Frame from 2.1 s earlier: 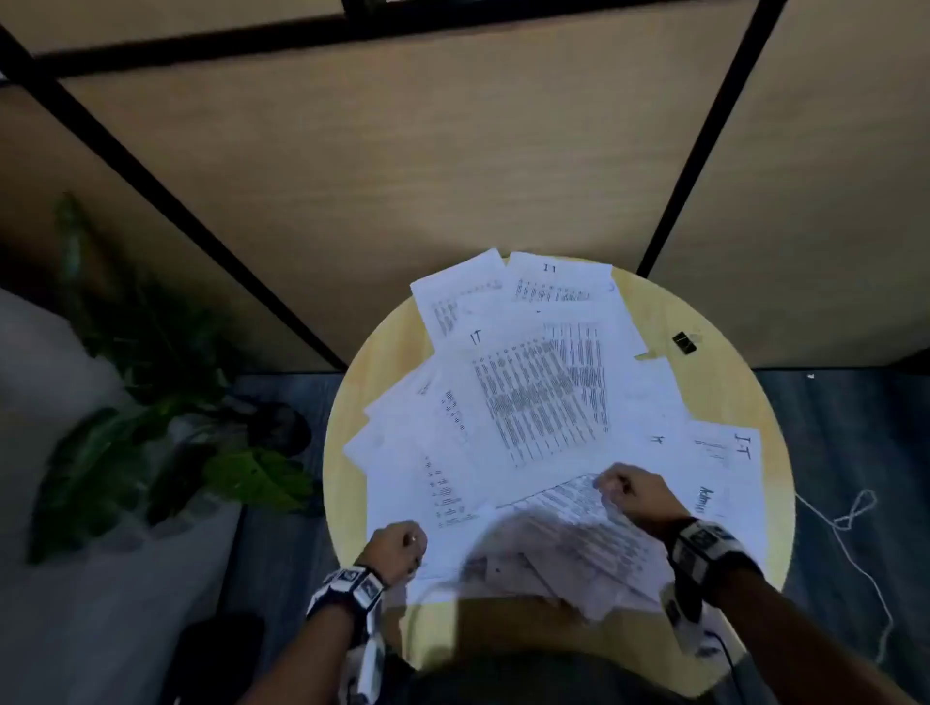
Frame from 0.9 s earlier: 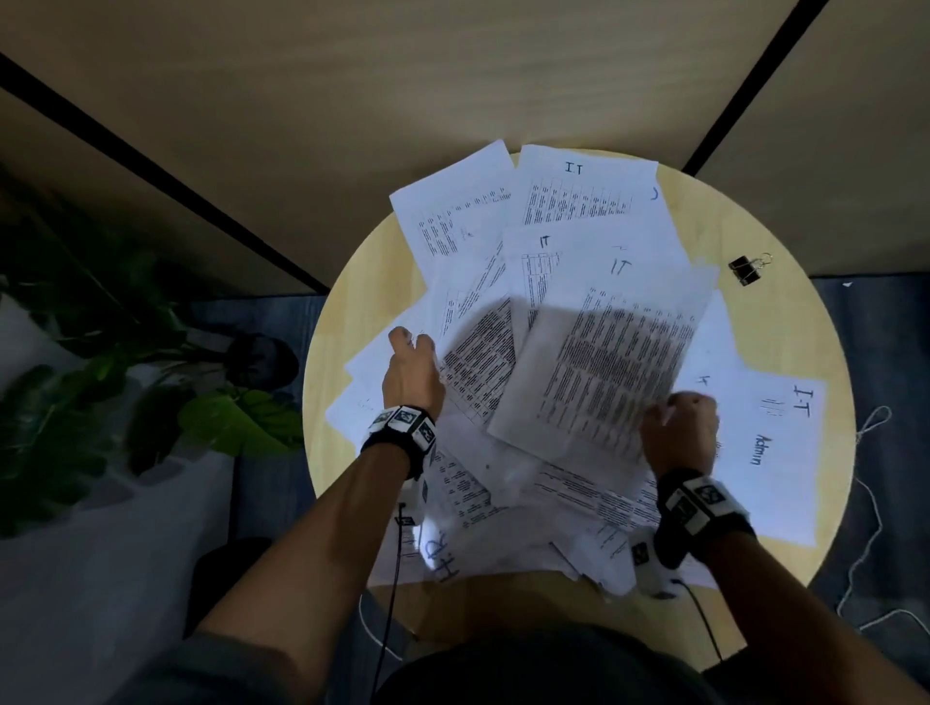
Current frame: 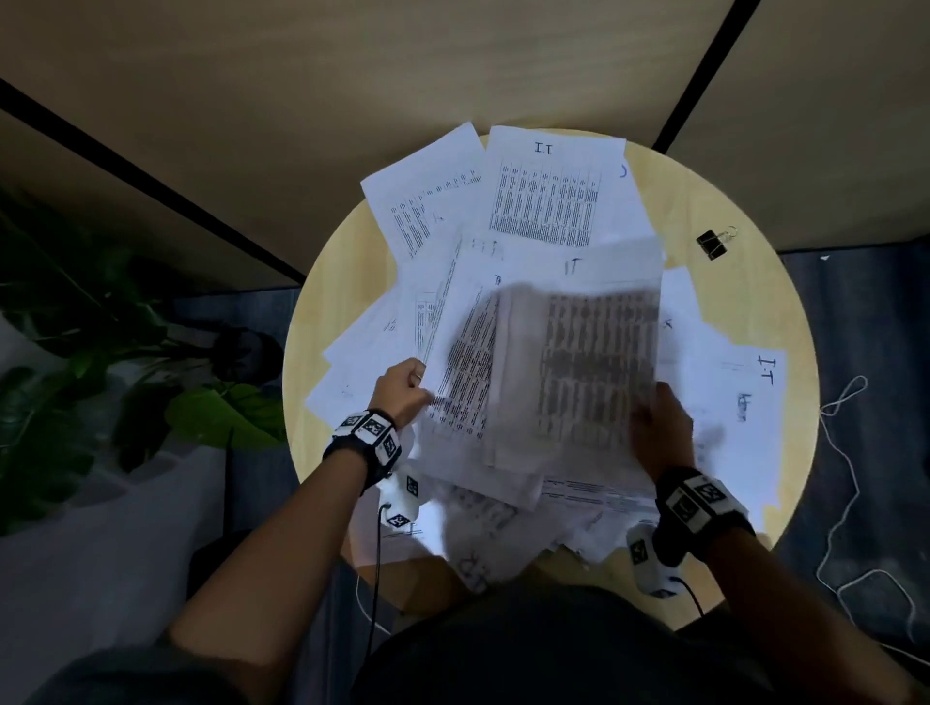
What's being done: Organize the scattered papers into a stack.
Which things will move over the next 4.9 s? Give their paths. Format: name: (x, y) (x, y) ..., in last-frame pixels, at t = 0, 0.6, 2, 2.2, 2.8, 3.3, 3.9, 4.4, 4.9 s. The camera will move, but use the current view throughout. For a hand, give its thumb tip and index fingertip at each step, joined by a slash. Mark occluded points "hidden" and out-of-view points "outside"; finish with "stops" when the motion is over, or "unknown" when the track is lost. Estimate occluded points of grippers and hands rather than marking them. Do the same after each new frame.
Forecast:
stack of printed papers: (480, 371) (488, 423) (431, 445) (432, 448) (449, 430) (442, 417) (425, 418) (443, 423) (443, 424)
printed sheets marked Admin: (705, 407) (646, 423) (597, 283) (568, 292) hidden hidden hidden hidden hidden
printed sheets marked HR: hidden hidden (539, 490) (539, 490) (539, 490) (609, 447) (678, 439) (708, 404) (688, 346)
left hand: (430, 400)/(417, 385) (431, 418)/(420, 397) (382, 446)/(368, 436) (383, 447)/(374, 437) (385, 438)/(379, 423) (380, 429)/(383, 424) (365, 434)/(345, 414) (382, 429)/(367, 409) (405, 429)/(395, 429)
right hand: (643, 412)/(643, 402) (606, 405)/(605, 357) (667, 259)/(680, 273) (631, 295)/(637, 307) (578, 411)/(599, 397) (699, 400)/(751, 405) (708, 423)/(723, 402) (718, 380)/(725, 379) (695, 290)/(727, 281)

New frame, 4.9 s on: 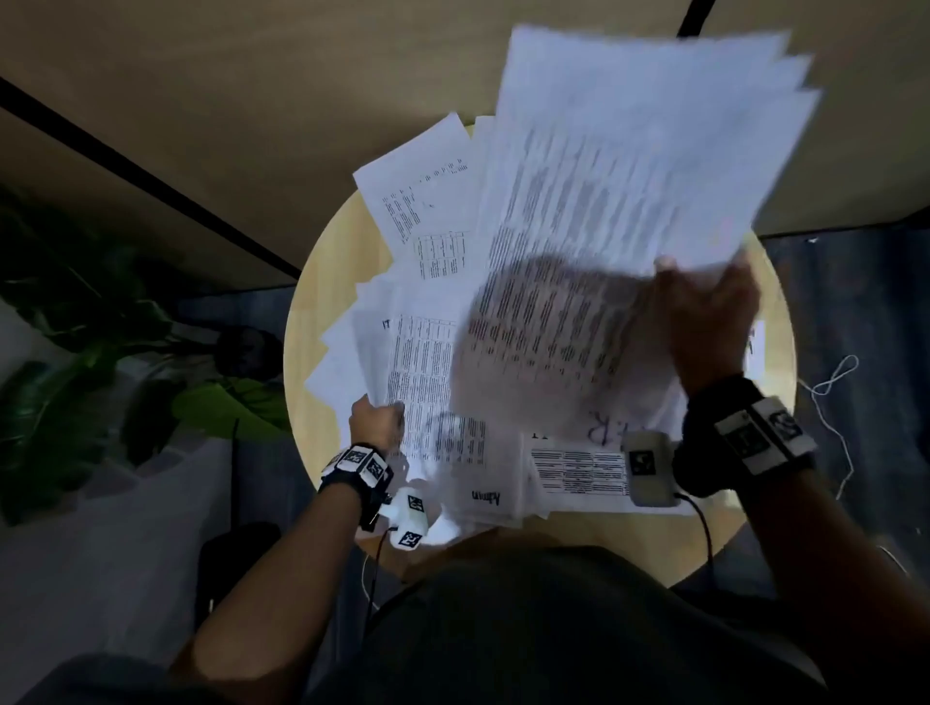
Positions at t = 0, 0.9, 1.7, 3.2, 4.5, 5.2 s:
stack of printed papers: (436, 400) (467, 413) (445, 415) (461, 408) (401, 428) (417, 425)
printed sheets marked HR: (596, 247) (471, 407) (508, 329) (458, 388) hidden hidden
printed table sheet marked IT: hidden (543, 298) (543, 298) (543, 298) (484, 332) (480, 330)
left hand: (400, 405)/(391, 406) (386, 374)/(389, 391) (404, 397)/(381, 416) (367, 375)/(382, 389) (353, 433)/(351, 430) (377, 390)/(381, 407)
right hand: (661, 254)/(693, 247) (525, 378)/(539, 357) (568, 325)/(583, 303) (531, 411)/(525, 392) (516, 365)/(530, 354) (518, 360)/(533, 340)

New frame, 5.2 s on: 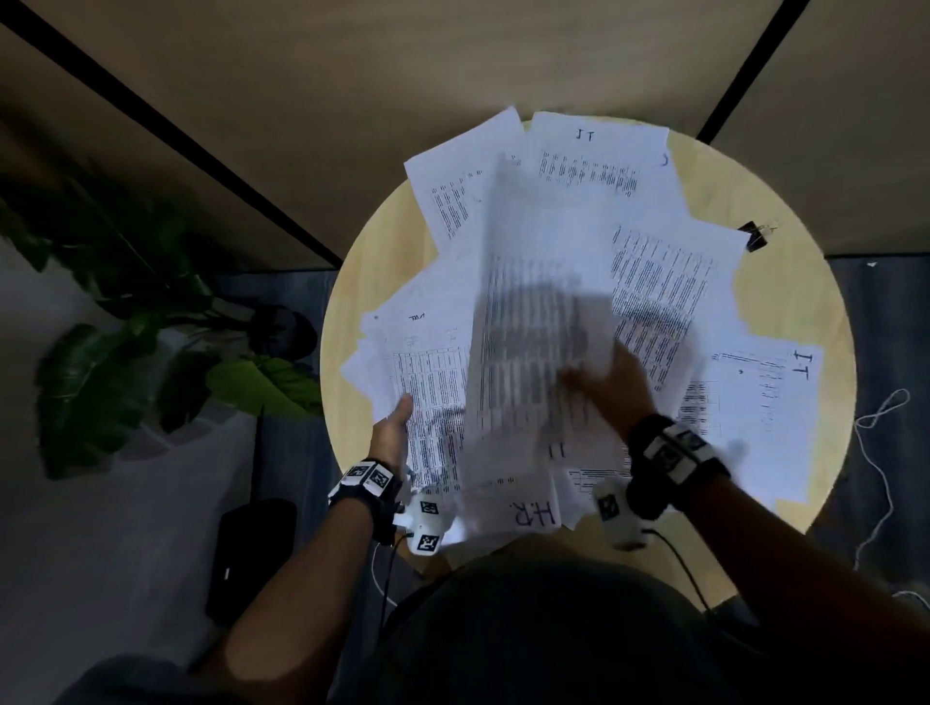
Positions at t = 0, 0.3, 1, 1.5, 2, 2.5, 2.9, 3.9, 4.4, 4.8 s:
stack of printed papers: (450, 422) (474, 427) (430, 434) (432, 433) (421, 433) (420, 431) (401, 409) (469, 431) (511, 420) (500, 430)
printed table sheet marked IT: (538, 334) (488, 426) hidden hidden hidden hidden hidden hidden hidden hidden
printed sheets with blue ADMIN page: (661, 302) (661, 302) (601, 300) (583, 282) (532, 352) (529, 341) (587, 289) (601, 344) (537, 429) hidden
left hand: (415, 383)/(415, 400) (436, 392)/(397, 412) (376, 440)/(364, 431) (378, 439)/(369, 434) (360, 445)/(341, 437) (367, 447)/(343, 435) (340, 422)/(330, 415) (434, 418)/(428, 415) (441, 388)/(445, 395) (447, 421)/(423, 407)
right hand: (563, 366)/(579, 347) (527, 444)/(539, 415) (637, 353)/(681, 333) (641, 323)/(642, 325) (599, 360)/(602, 338) (575, 333)/(590, 319) (656, 304)/(671, 294) (681, 336)/(685, 344) (578, 431)/(592, 405) (592, 394)/(596, 384)

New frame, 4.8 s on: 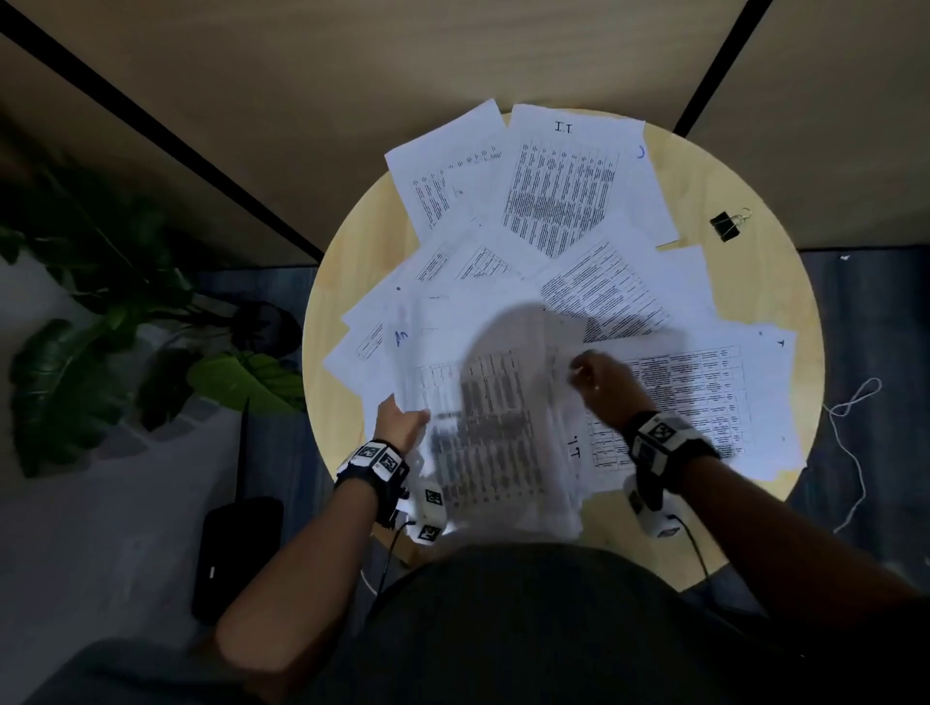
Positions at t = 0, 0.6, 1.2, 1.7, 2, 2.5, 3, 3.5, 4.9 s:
stack of printed papers: (482, 419) (388, 434) (387, 422) (448, 419) (454, 421) (447, 419) (470, 421) (423, 418) (372, 441)
printed table sheets marked I.T.: (676, 407) (586, 438) (530, 463) (585, 250) (579, 263) (536, 382) (477, 418) hidden hidden
printed sheets marked Task List and ADMIN: (607, 288) (607, 288) (607, 288) (607, 288) (607, 288) (607, 288) (607, 288) (581, 311) (396, 302)
left hand: (429, 409)/(405, 396) (332, 445)/(316, 430) (337, 432)/(324, 411) (394, 416)/(384, 407) (404, 414)/(392, 410) (406, 414)/(394, 414) (403, 396)/(396, 408) (369, 430)/(365, 413) (320, 469)/(299, 459)
right hand: (571, 381)/(575, 371) (581, 402)/(578, 389) (519, 409)/(522, 400) (629, 237)/(640, 228) (612, 276)/(616, 294) (575, 368)/(580, 375) (517, 427)/(529, 405) (570, 336)/(558, 316) (448, 311)/(445, 304)

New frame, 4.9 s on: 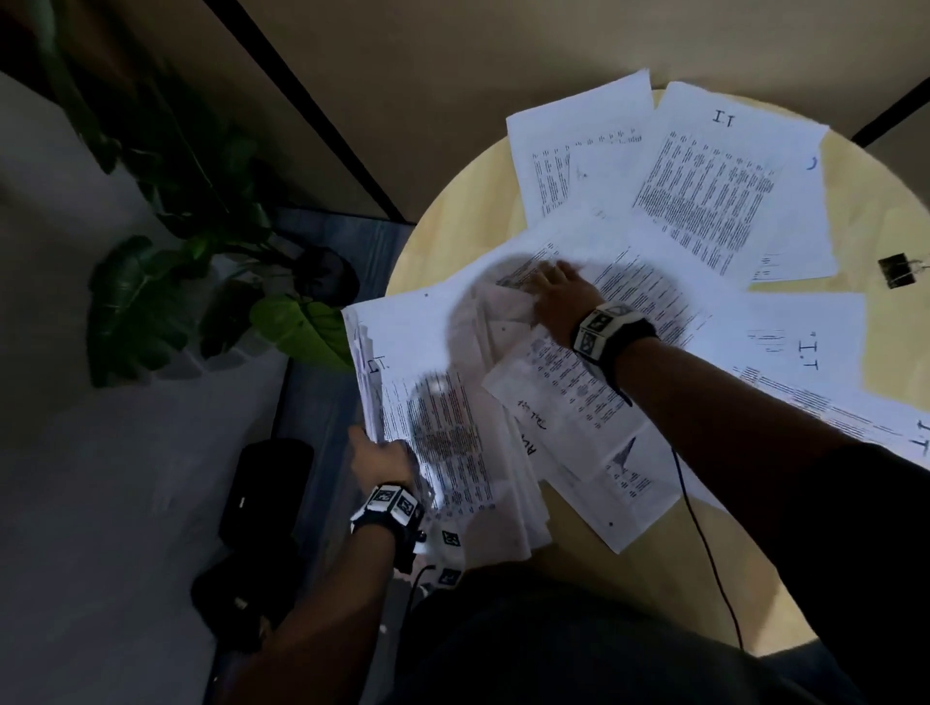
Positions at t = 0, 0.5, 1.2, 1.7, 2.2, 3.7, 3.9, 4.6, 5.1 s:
stack of printed papers: (439, 429) (450, 416) (529, 417) (534, 421) (534, 425) (523, 431) (556, 440) (475, 415) (468, 415)
printed sheets marked Task List and ADMIN: (603, 334) (765, 380) outside outside outside outside (707, 626) hidden hidden
printed sheets marked I.T.: (756, 349) (756, 349) (756, 349) (756, 349) (756, 349) (756, 349) (756, 349) (702, 395) (682, 388)
left hand: (383, 447)/(362, 431) (398, 437)/(379, 412) (471, 414)/(452, 391) (475, 417)/(453, 387) (478, 430)/(457, 394) (489, 436)/(461, 431) (485, 401)/(474, 409) (402, 413)/(394, 397) (405, 428)/(391, 408)
right hand: (550, 308)/(544, 299) (712, 291)/(717, 261) outside (912, 532)/(927, 529) (820, 551)/(830, 533) (746, 402)/(787, 363) (650, 442)/(667, 410) (689, 371)/(680, 321) (700, 330)/(701, 335)

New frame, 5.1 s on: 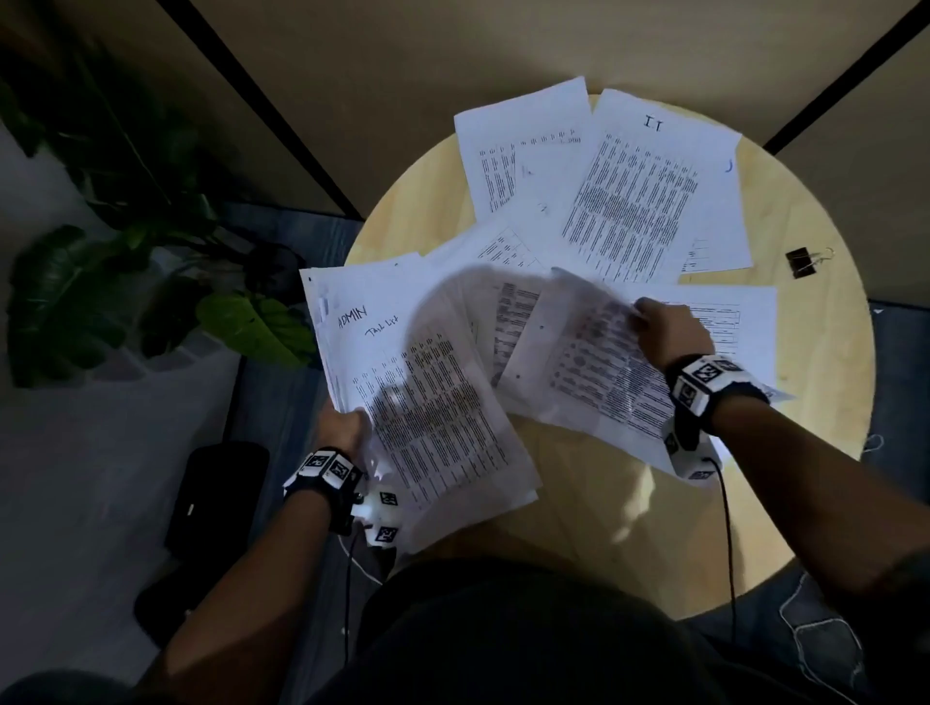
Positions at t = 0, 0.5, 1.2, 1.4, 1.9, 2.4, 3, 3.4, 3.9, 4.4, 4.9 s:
stack of printed papers: (421, 404) (456, 395) (460, 399) (464, 393) (433, 400) (437, 403) (441, 408) (443, 404) (444, 407) (449, 385) (483, 376)
printed sheets marked I.T.: (618, 371) (598, 286) (494, 418) (481, 413) hidden hidden hidden hidden hidden hidden hidden
printed text sheets: (506, 276) (506, 276) (506, 276) (506, 276) (506, 276) (526, 279) (528, 284) (525, 280) (525, 274) (551, 232) (664, 329)
left hand: (357, 417)/(343, 399) (400, 409)/(393, 408) (439, 403)/(405, 407) (424, 413)/(413, 412) (368, 418)/(335, 392) (372, 419)/(361, 399) (377, 415)/(349, 389) (377, 417)/(343, 396) (377, 416)/(351, 390) (393, 399)/(378, 387) (424, 371)/(401, 353)
right hand: (633, 317)/(635, 321) (694, 284)/(696, 283) (540, 346)/(537, 357) (532, 331)/(527, 334) (665, 314)/(675, 296) (520, 342)/(531, 351) (531, 344)/(589, 324) (539, 311)/(603, 299) (538, 319)/(602, 285) (549, 305)/(552, 311) (701, 276)/(731, 290)

